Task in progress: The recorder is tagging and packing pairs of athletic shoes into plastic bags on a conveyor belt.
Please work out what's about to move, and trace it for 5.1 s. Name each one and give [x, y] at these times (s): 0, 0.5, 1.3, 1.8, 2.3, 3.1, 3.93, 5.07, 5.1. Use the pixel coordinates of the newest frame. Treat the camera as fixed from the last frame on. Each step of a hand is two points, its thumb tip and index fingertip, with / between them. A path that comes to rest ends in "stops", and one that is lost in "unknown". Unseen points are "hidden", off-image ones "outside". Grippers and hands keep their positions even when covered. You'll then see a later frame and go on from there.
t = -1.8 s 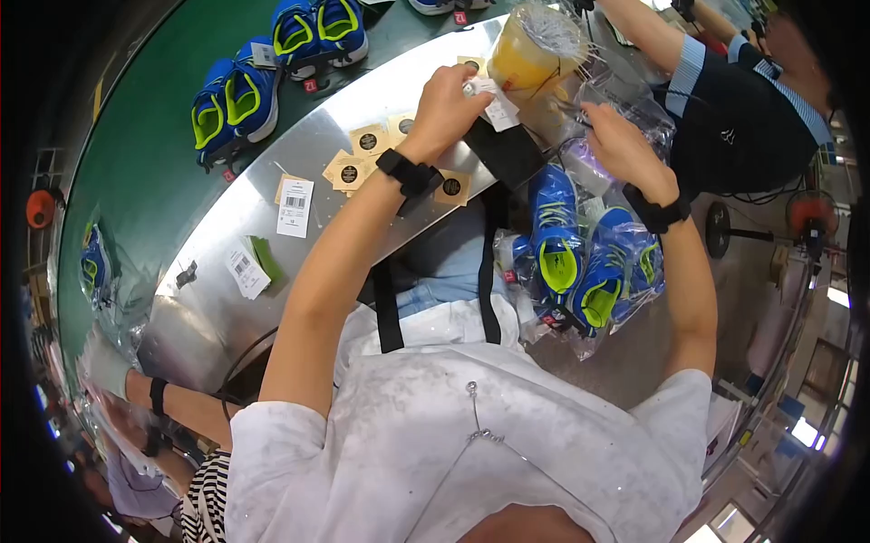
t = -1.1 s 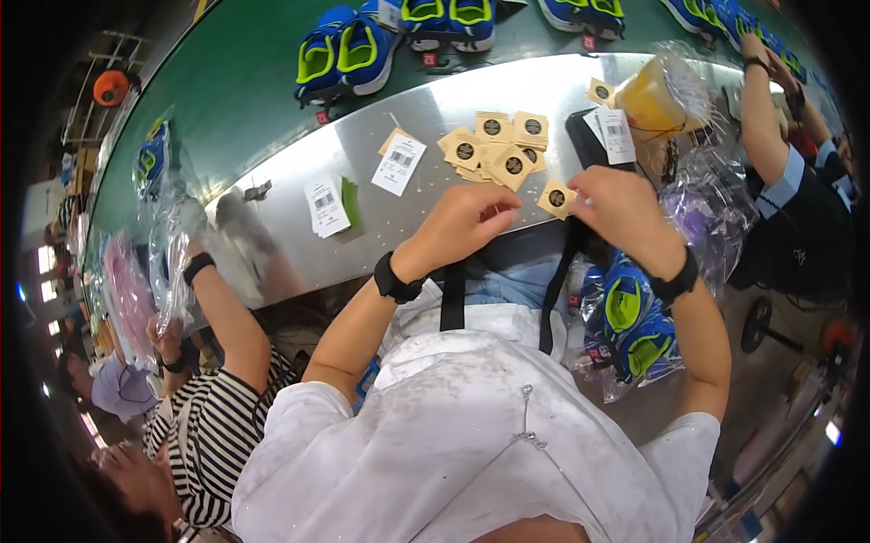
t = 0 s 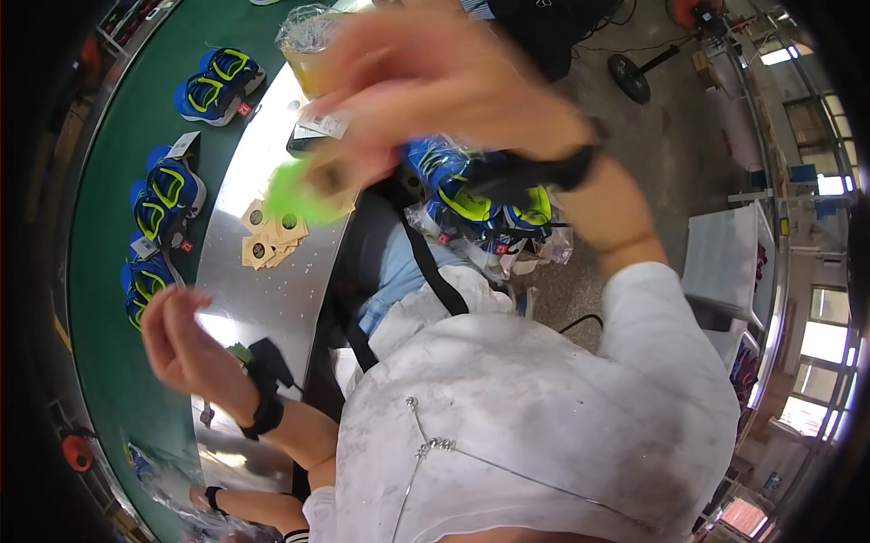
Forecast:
pair of blue and lime sneakers: [469, 183] [469, 183] [469, 183] [469, 183] [469, 183] [469, 183] [469, 183] [499, 168] [499, 170]
bundle of white, brown and green tags: [313, 187] [604, 184] [585, 156] [582, 160] [566, 144] [571, 141] [567, 149] [559, 156] [559, 156]
left hand: [166, 304]/[171, 286] [532, 151]/[544, 139] [551, 139]/[550, 135] [546, 135]/[543, 134] [537, 99]/[547, 98] [569, 127]/[564, 113] [564, 132]/[558, 114] [509, 217]/[509, 197] [511, 231]/[511, 209]
right hand: [342, 120]/[336, 116] [603, 161]/[597, 161] [573, 134]/[568, 129] [558, 133]/[554, 130] [580, 140]/[574, 135] [569, 133]/[572, 131] [568, 128]/[561, 127] [557, 220]/[539, 194] [555, 220]/[536, 195]

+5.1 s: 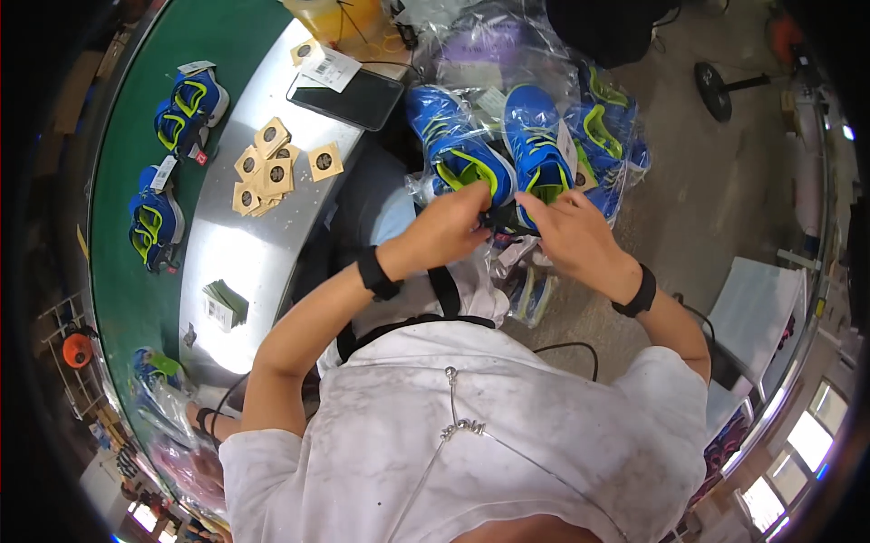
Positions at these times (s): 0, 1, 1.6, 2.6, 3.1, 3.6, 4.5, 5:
pair of blue and lime sneakers: [499, 151] [487, 184] [478, 197] [428, 105] [362, 158] [70, 163] [116, 66] [140, 32]
clear plastic shoe bag: [492, 57] [487, 41] [499, 48] [434, 44] [357, 106] [84, 144] [116, 64] [136, 30]
bundle of white, brown and green tags: [574, 153] [558, 176] [583, 197] hidden hidden hidden hidden hidden
left hand: [484, 232]/[489, 205] [525, 110]/[522, 98] [570, 175]/[578, 163] [505, 255]/[514, 226] [436, 484]/[454, 458] unknown
right hand: [547, 232]/[525, 195] [461, 270]/[474, 236] [477, 266]/[479, 234] [442, 227]/[450, 209] [338, 313]/[332, 288] [85, 229]/[78, 191] [135, 75]/[137, 81] unknown

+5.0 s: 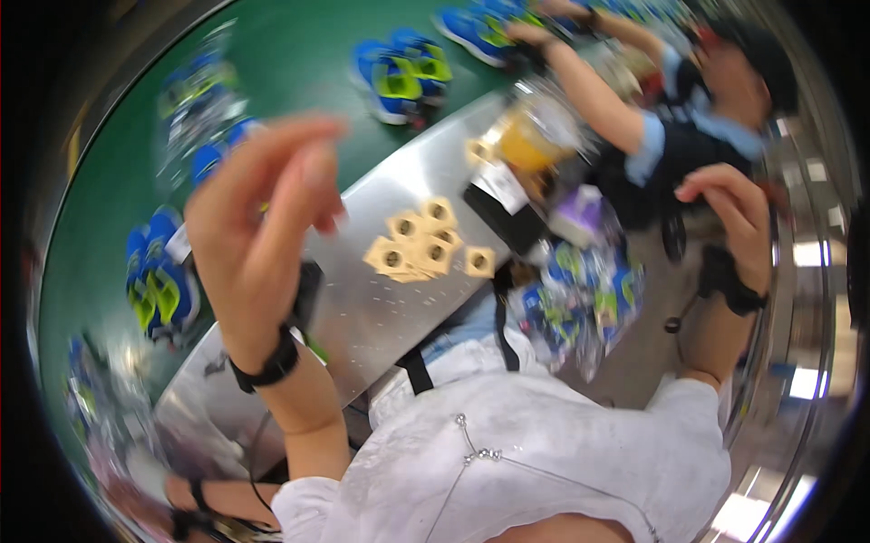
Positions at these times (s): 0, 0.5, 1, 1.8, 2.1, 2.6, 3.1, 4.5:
pair of blue and lime sneakers: hidden [630, 265] [651, 248] [664, 273] [638, 303] [611, 314] [618, 320] [640, 365]
clear plastic shoe bag: hidden [624, 244] [624, 223] [646, 278] [626, 311] [609, 321] [608, 326] [636, 304]
left hand: [318, 155]/[335, 131] [604, 288]/[605, 278] [614, 211]/[607, 211] [696, 310]/[694, 305] [663, 362]/[664, 356] [644, 379]/[651, 372] [657, 382]/[660, 373] [684, 308]/[690, 270]
right hand: [709, 190]/[690, 183] [651, 279]/[659, 276] [661, 238]/[653, 234] [661, 341]/[655, 330] [640, 353]/[651, 337] [602, 350]/[610, 343] [633, 327]/[628, 321] [569, 299]/[550, 253]

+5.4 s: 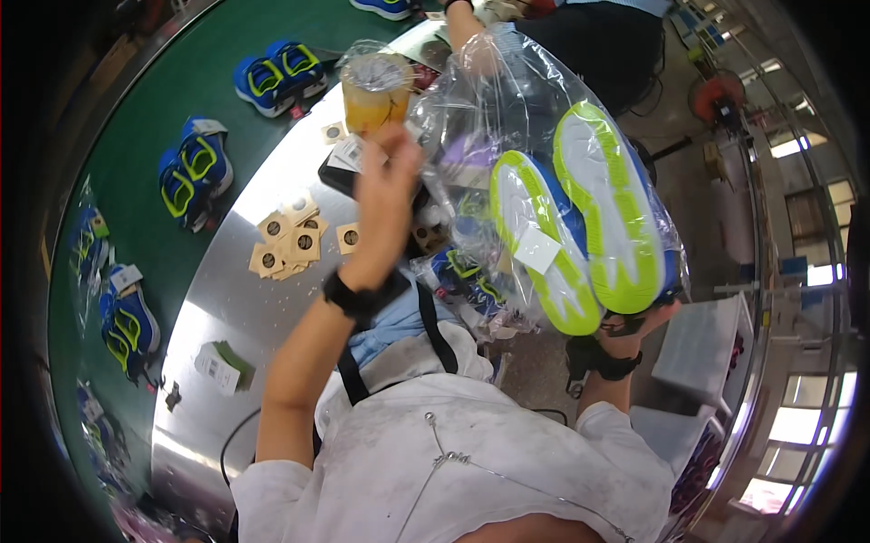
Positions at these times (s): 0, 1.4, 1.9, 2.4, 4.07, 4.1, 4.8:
pair of blue and lime sneakers: [585, 224] [489, 197] [497, 219] [483, 228] stops
clear plastic shoe bag: [537, 163] [495, 137] stops
black thread snips: [418, 116] [418, 116] [418, 116] [407, 125] [545, 203] [542, 205] [532, 198]
left hand: [408, 142]/[406, 126] [537, 236]/[540, 229] [512, 206]/[522, 188] [436, 287]/[441, 276] [526, 178]/[523, 175] [524, 176]/[520, 174] [522, 183]/[517, 175]
right hand: [674, 299]/[640, 261] [545, 229]/[554, 205] [551, 195]/[553, 190] [398, 134]/[413, 127] [575, 205]/[572, 197] [570, 209]/[570, 201] [539, 211]/[561, 204]

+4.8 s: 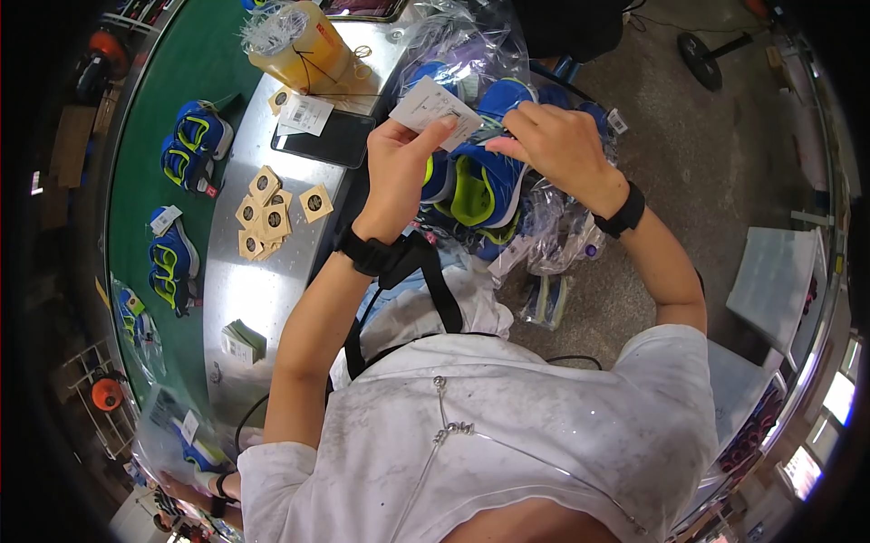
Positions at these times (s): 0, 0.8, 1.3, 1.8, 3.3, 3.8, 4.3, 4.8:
black thread snips: [496, 128] [378, 50] hidden hidden hidden [421, 14] stops
white barcode tag: [435, 113] [241, 175] [305, 121] [339, 50] stops
brown square tag with black circle: hidden [241, 182] [288, 97] [259, 223] [212, 198] hidden hidden hidden
white barcode tag with green card: hidden [235, 350] [235, 350] [235, 350] [217, 221] [234, 178] [257, 130] [288, 82]
left hand: [447, 122]/[446, 110] [219, 194]/[219, 184] [249, 149]/[258, 139] [215, 262]/[217, 253] [211, 212]/[207, 195] [268, 73]/[270, 66] [281, 59]/[282, 46] [277, 69]/[276, 61]
right hand: [491, 150]/[524, 134] [369, 65]/[376, 61] [290, 94]/[303, 103] [252, 217]/[266, 210] [235, 141]/[238, 132] [286, 38]/[286, 32] outside [305, 58]/[277, 39]

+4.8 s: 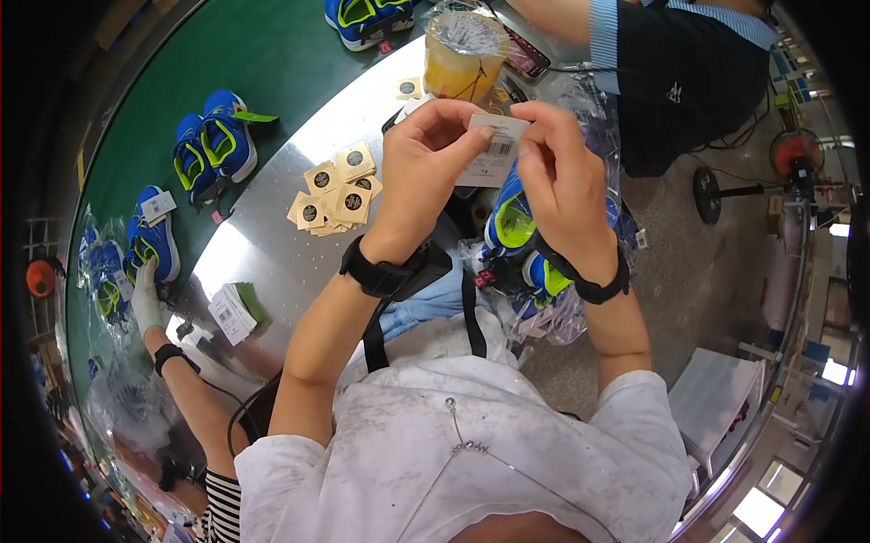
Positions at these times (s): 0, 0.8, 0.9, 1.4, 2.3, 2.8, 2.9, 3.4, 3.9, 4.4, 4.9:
white barcode tag with green card: [489, 151] [559, 125] [575, 127] hidden hidden hidden hidden hidden [654, 216] stops
left hand: [488, 131]/[481, 116] [564, 105]/[557, 92] [575, 112]/[572, 101] [662, 210]/[676, 202] [664, 214]/[664, 217] [644, 201]/[644, 203] [646, 199]/[645, 201] [653, 201]/[653, 199] [665, 202]/[661, 202] [661, 210]/[660, 187] [658, 211]/[658, 189]
right hand: [525, 146]/[522, 112] [586, 117]/[595, 82] [597, 122]/[604, 90] [695, 189]/[696, 183] [659, 222]/[658, 209] [655, 215]/[658, 204] [652, 216]/[652, 208] [653, 210]/[661, 205] [678, 220]/[674, 204] [666, 212]/[667, 202] [665, 211]/[671, 202]

